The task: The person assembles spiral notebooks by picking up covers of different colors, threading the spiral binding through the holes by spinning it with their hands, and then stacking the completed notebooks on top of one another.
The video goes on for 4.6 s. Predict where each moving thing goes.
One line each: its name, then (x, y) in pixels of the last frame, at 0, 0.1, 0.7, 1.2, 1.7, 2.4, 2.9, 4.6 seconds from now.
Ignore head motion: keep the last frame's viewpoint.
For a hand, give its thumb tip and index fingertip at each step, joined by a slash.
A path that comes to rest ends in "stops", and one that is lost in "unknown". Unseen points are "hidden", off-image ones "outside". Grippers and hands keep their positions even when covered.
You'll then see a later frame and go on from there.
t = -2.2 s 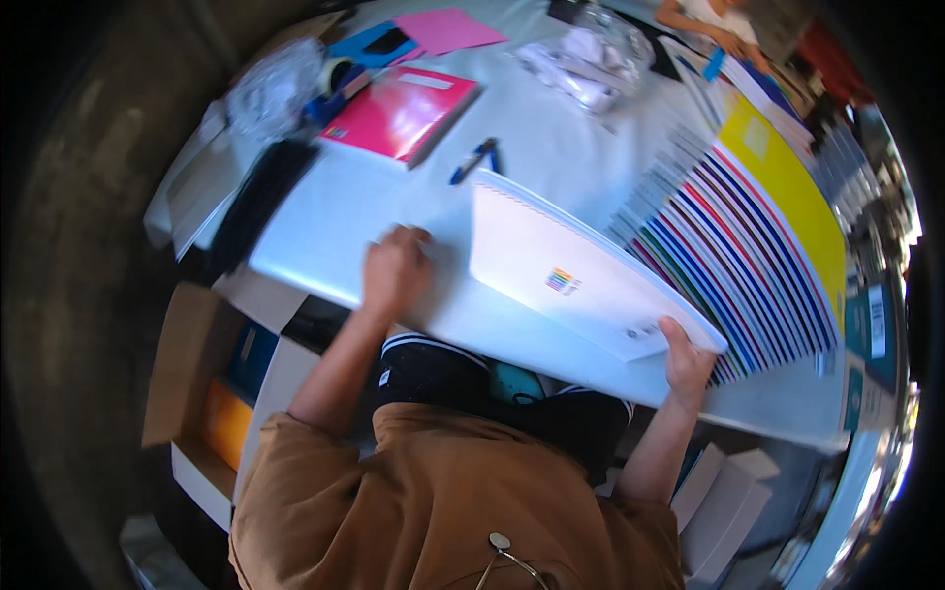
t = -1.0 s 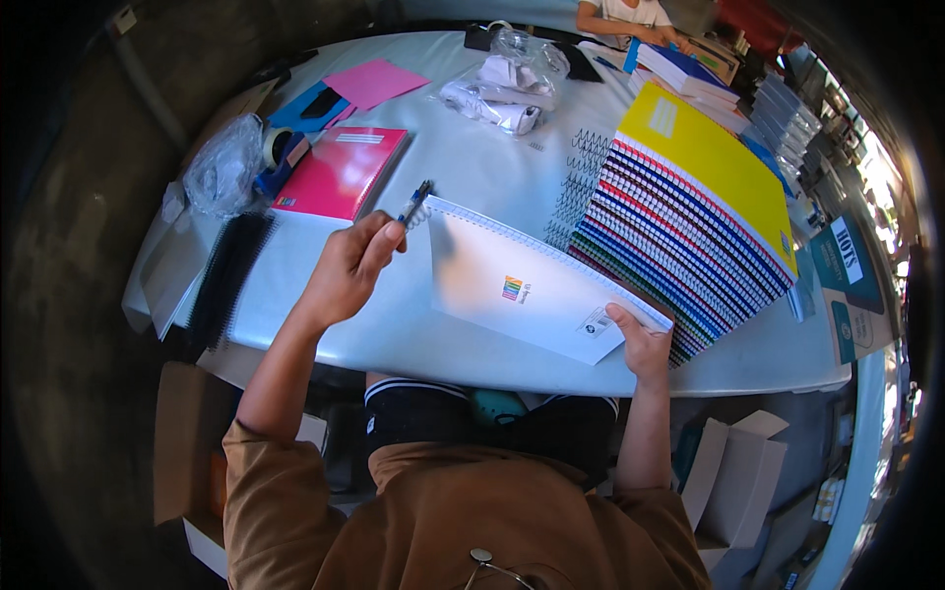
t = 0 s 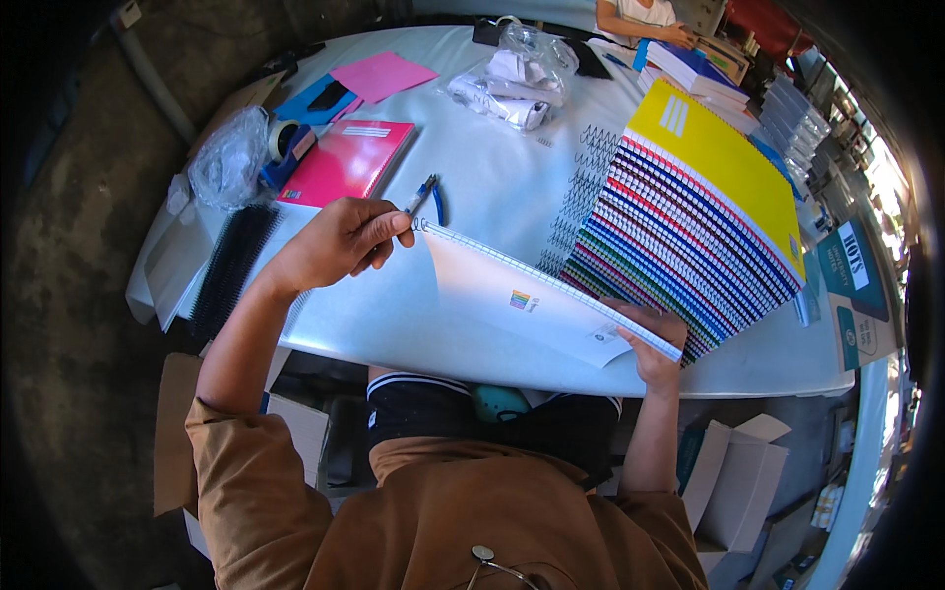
white notebook: (536, 296) (536, 295) (535, 295) (521, 308) (519, 318) (503, 310) (500, 334) (504, 316)
black spiral coil: (347, 243) (338, 252) (356, 227) (346, 228) (369, 225) (400, 222) hidden (386, 238)
left hand: (413, 234)/(403, 240) (413, 231)/(405, 239) (432, 225)/(439, 202) (416, 251)/(418, 221) (401, 235)/(418, 212) (414, 231)/(415, 208) (397, 259)/(384, 199) (448, 248)/(433, 201)
right hand: (618, 328)/(613, 307) (617, 330)/(613, 309) (610, 326)/(608, 306) (595, 345)/(589, 321) (581, 363)/(575, 325) (561, 354)/(561, 316) (560, 374)/(557, 331) (573, 352)/(573, 329)

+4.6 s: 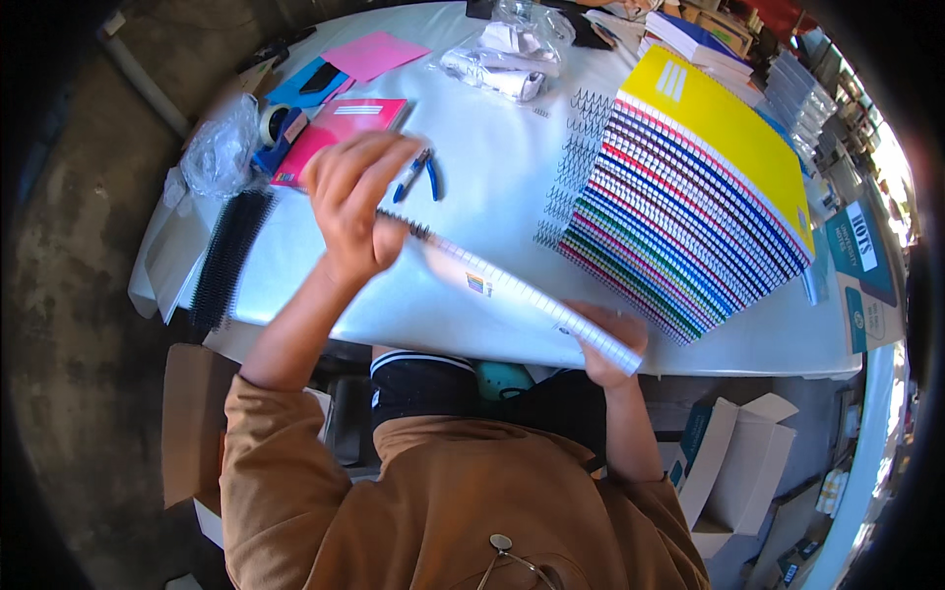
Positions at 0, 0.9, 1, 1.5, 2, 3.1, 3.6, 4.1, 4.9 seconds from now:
white notebook: (499, 291) (538, 278) (540, 276) (536, 282) (539, 283) (541, 295) (517, 307) (497, 309) (517, 301)
black spiral coil: (369, 214) (376, 191) (376, 192) (380, 186) (386, 185) (397, 202) (370, 208) (343, 214) (423, 225)
left hand: (434, 221)/(418, 173) (452, 217)/(443, 196) (457, 214)/(444, 196) (457, 165)/(428, 176) (493, 157)/(475, 165) (451, 160)/(438, 179) (395, 195)/(346, 139) (412, 189)/(381, 135) (503, 388)/(498, 282)
right hand: (573, 327)/(572, 303) (612, 304)/(620, 280) (612, 304)/(621, 279) (609, 310)/(621, 275) (609, 308)/(616, 284) (590, 324)/(585, 289) (578, 341)/(570, 307) (545, 355)/(537, 325) (570, 346)/(576, 310)

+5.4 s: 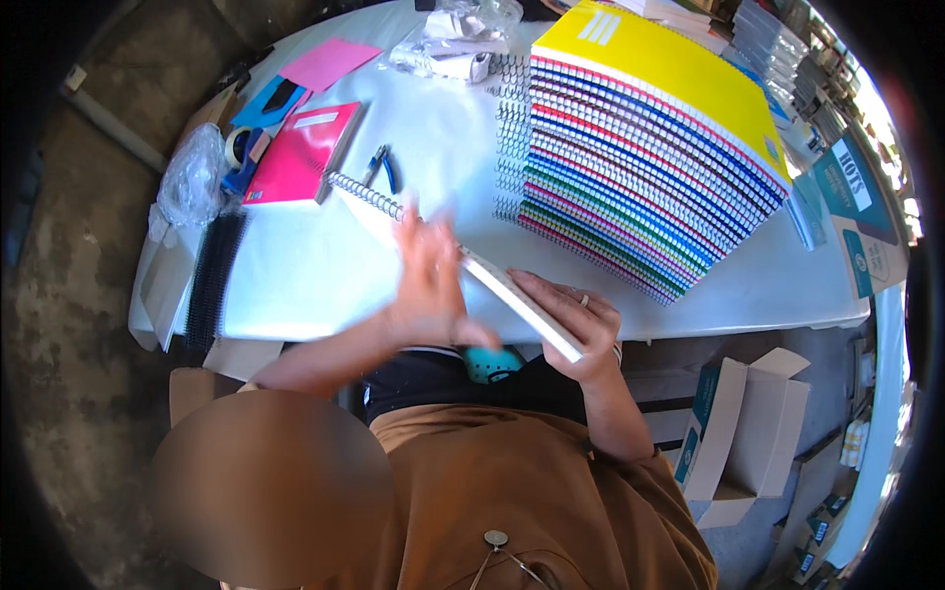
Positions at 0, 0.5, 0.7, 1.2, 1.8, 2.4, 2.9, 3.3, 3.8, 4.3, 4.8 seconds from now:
white notebook: (475, 273) (460, 282) (479, 276) (462, 282) (442, 270) (459, 256) (437, 281) (422, 243) (389, 229) (388, 223) (374, 249)
black spiral coil: (376, 198) (398, 239) (394, 230) (377, 214) (357, 200) (361, 171) (392, 198) (410, 213) (398, 220) (426, 204) (390, 237)
left hand: (495, 347)/(439, 235) (481, 318)/(388, 216) (504, 372)/(487, 277) (512, 163)/(489, 100) (482, 171)/(440, 192) (487, 202)/(444, 190) (462, 343)/(408, 218) (490, 397)/(492, 300) (520, 357)/(514, 248) (532, 277)/(549, 251) (545, 271)/(547, 250)
right hand: (532, 311)/(522, 279) (520, 314)/(512, 285) (515, 323)/(507, 286) (506, 312)/(499, 284) (497, 276)/(495, 246) (496, 286)/(487, 243) (484, 307)/(460, 266) (484, 290)/(485, 236) (479, 290)/(555, 201) (501, 268)/(589, 180) (502, 275)/(585, 158)

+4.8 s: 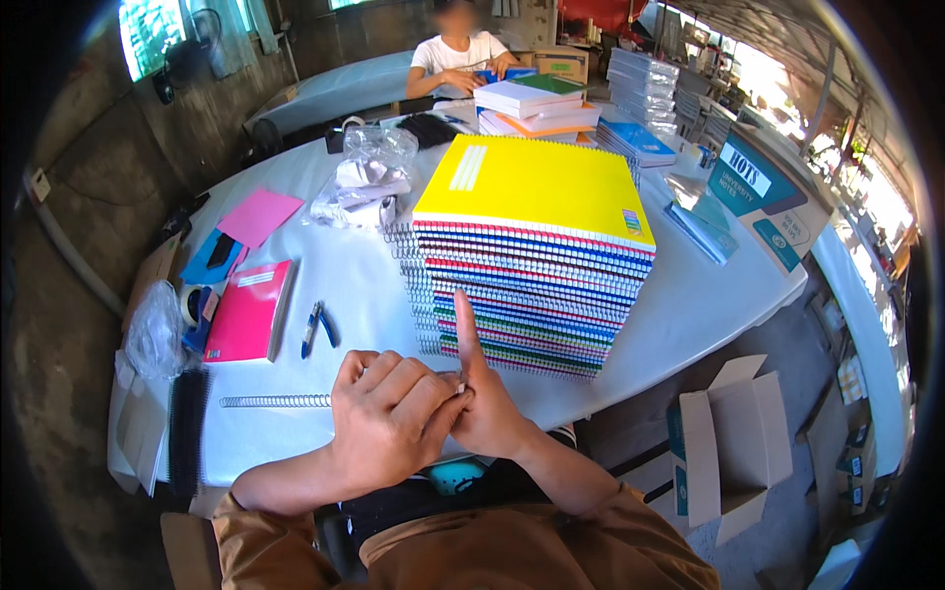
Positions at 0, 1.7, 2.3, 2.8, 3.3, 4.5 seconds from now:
white notebook: (325, 406) (531, 188) stops
black spiral coil: (332, 401) (520, 222) stops
pink notebook: (248, 311) (248, 311) (248, 311) (248, 311) (248, 311) (221, 308)
left hand: (453, 399)/(448, 385) (178, 342)/(165, 310) unknown

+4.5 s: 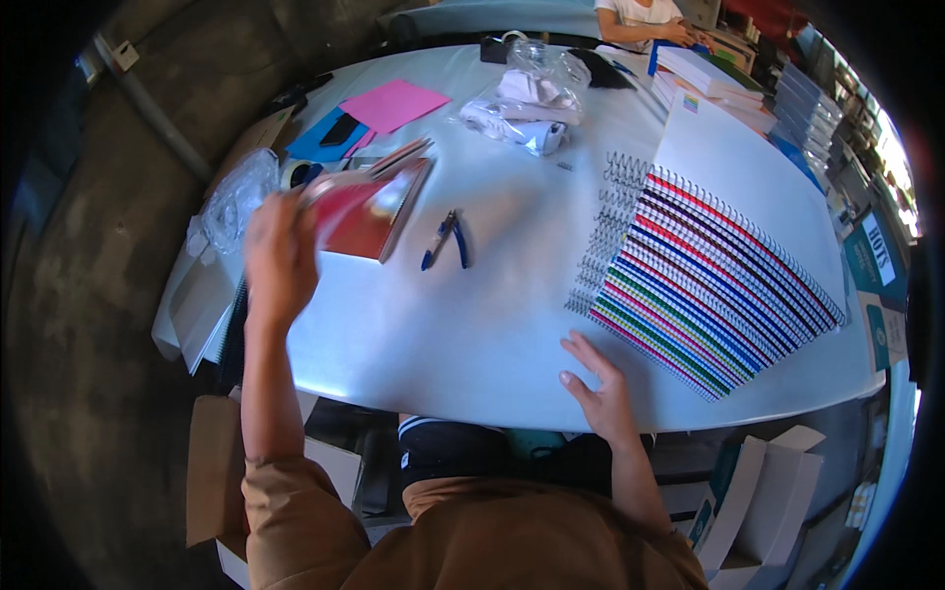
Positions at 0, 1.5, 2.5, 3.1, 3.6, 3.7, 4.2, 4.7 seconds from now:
pink notebook: (349, 192) (542, 319) (545, 312) (546, 308) (542, 313) (541, 314) (546, 333) (553, 334)
black spiral coil: hidden hidden (255, 319) (346, 301) (347, 303) (342, 309) (324, 323) (329, 321)
left hand: (306, 225)/(304, 212) (250, 354)/(238, 352) (243, 317)/(250, 303) (383, 275)/(386, 284) (386, 260)/(392, 284) (385, 257)/(391, 279) (398, 298)/(400, 309) (409, 312)/(417, 285)
right hand: (562, 376)/(569, 338) (625, 337)/(619, 320) (625, 335)/(622, 315) (624, 333)/(629, 309) (620, 346)/(616, 325) (619, 348)/(613, 326) (627, 365)/(620, 342) (634, 358)/(628, 342)

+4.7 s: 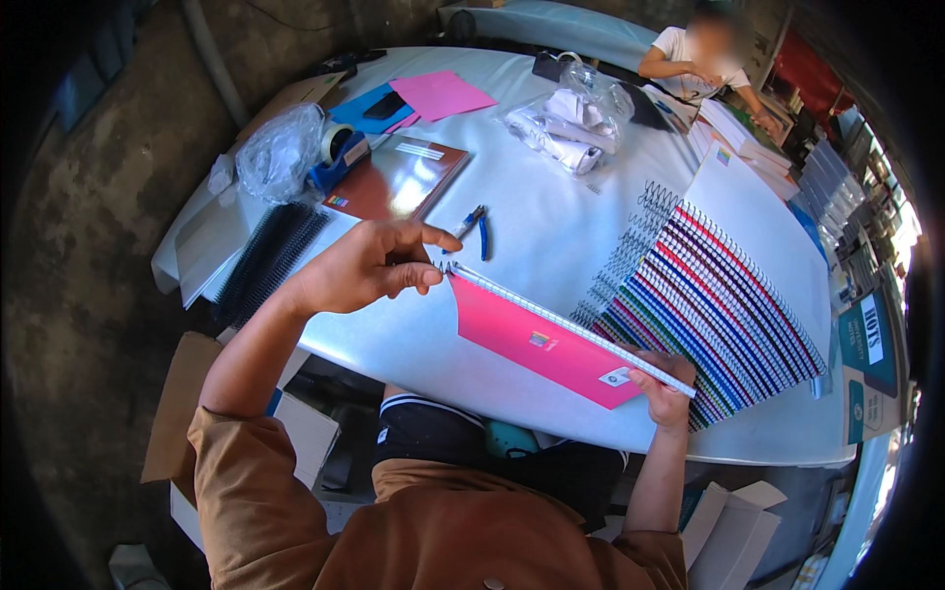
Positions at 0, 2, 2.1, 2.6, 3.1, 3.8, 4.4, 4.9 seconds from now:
pink notebook: (557, 339) (562, 351) (562, 351) (548, 352) (560, 355) (543, 340) (542, 338) (529, 363)
black spiral coil: (362, 271) hidden hidden hidden (434, 246) (374, 226) (375, 223) (416, 241)
left hand: (443, 279)/(452, 258) (456, 275)/(450, 226) (450, 277)/(440, 232) (448, 279)/(438, 251) (457, 268)/(454, 248) (437, 266)/(455, 240) (455, 258)/(459, 237) (456, 386)/(460, 296)
right hand: (632, 372)/(628, 356) (611, 380)/(602, 348) (611, 379)/(602, 348) (594, 387)/(589, 352) (609, 392)/(606, 361) (610, 380)/(615, 365) (606, 387)/(605, 368) (595, 411)/(596, 377)

